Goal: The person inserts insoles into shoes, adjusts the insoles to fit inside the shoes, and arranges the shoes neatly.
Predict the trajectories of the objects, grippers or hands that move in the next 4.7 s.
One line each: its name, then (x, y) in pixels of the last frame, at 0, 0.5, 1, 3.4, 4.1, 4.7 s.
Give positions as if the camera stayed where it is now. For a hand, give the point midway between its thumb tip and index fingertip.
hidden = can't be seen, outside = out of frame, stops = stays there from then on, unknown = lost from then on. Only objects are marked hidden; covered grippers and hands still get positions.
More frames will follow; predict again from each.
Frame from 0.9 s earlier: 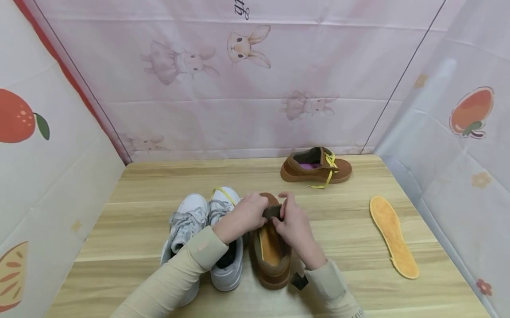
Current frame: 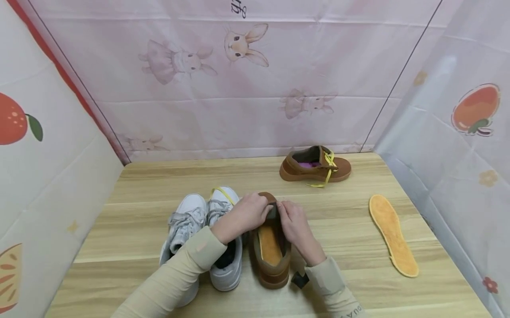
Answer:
brown shoe with yellow laces: (315, 167) (315, 167) (315, 167) hidden (320, 165) (332, 165)
right hand: (275, 209) (279, 207) (288, 191) unknown

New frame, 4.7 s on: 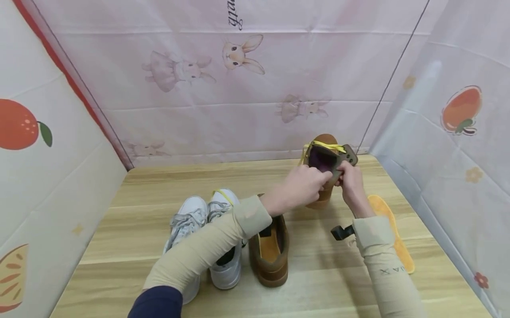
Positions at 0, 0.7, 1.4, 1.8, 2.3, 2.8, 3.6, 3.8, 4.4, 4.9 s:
brown shoe with yellow laces: (326, 164) (326, 205) (315, 224) (311, 224) (311, 219) (313, 234) stops
orange insole: (394, 232) (394, 232) (394, 232) (394, 232) (394, 232) (394, 232) (394, 232) (394, 232) (384, 222) (381, 233)
left hand: (319, 186) (327, 239) unknown
right hand: (336, 171) (343, 208) (327, 225) (323, 229) (323, 229) (326, 230) (340, 222) (362, 219) (377, 231) (373, 230)

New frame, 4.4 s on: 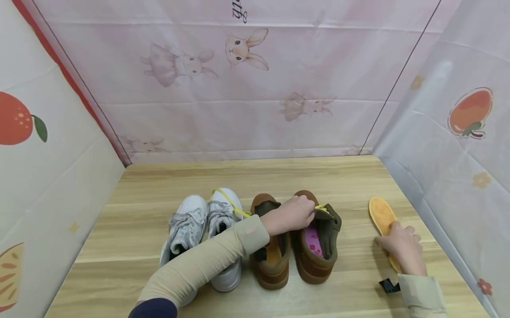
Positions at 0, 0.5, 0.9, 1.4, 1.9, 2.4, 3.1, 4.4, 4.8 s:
orange insole: (387, 225) (387, 238) (383, 241) (382, 236) hidden hidden (358, 267) (350, 265) (347, 258)
right hand: (380, 234) (376, 233) (371, 229) (369, 218) (364, 231) (340, 243) (318, 251) (324, 254) (321, 248)

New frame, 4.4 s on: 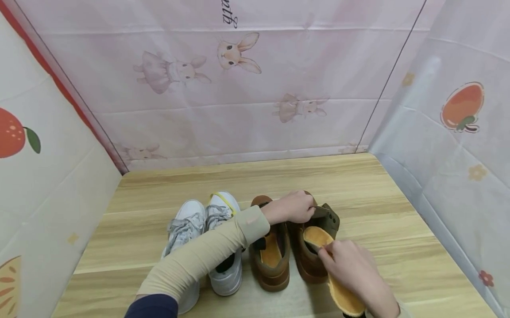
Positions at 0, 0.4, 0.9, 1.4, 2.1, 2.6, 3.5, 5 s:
orange insole: (333, 268) (328, 262) (322, 260) (318, 260) (315, 243) (313, 238) hidden hidden
right hand: (322, 253) (319, 247) (314, 241) (310, 237) (306, 248) (310, 251) (306, 238) (307, 238)

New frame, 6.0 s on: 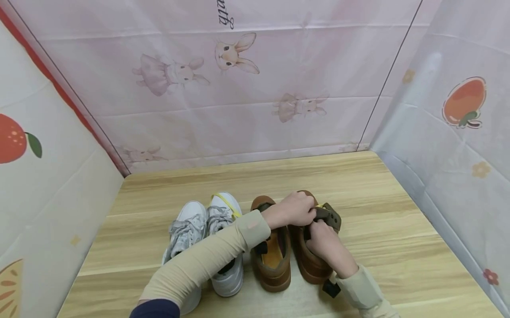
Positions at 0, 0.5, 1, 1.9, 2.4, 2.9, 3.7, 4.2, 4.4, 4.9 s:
white sneaker: (186, 238) (186, 238) (186, 238) (186, 238) (186, 238) (186, 238) (186, 238) (186, 238) (186, 238) (183, 256)
left hand: (306, 211) (306, 211) (306, 211) (306, 212) (306, 211) (306, 212) (304, 215) (296, 226) (270, 233) (192, 259)

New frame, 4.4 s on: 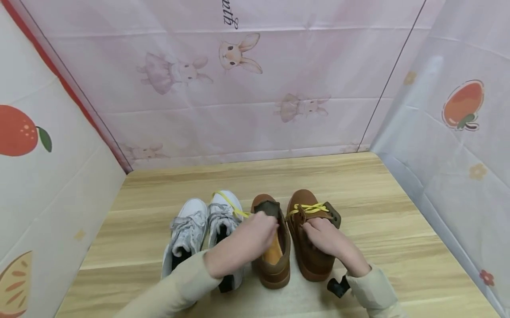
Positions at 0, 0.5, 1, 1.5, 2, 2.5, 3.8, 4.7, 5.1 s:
brown shoe with yellow laces: (312, 234) (312, 233) (311, 233) (307, 231) (307, 231) (306, 227) (309, 208) stops
brown shoe with olive tongue: (273, 246) (273, 246) (273, 246) (269, 241) (270, 240) (269, 234) (272, 217) stops
orange insole: (273, 252) (273, 252) (273, 252) (269, 244) (270, 242) (268, 235) (271, 218) stops
white sneaker: (185, 246) (186, 250) (186, 251) (196, 241) (198, 240) (203, 234) (211, 217) (209, 223) (208, 222)
white sneaker: (225, 233) (225, 233) (225, 233) (229, 238) (232, 237) (235, 230) (241, 215) (240, 220) (239, 219)
left hand: (270, 230) (194, 254) (192, 257) (204, 246) (215, 247) (218, 241) (225, 219) stops
right hand: (302, 230) (299, 235) (298, 235) (293, 235) (285, 235) (287, 231) (285, 215) stops

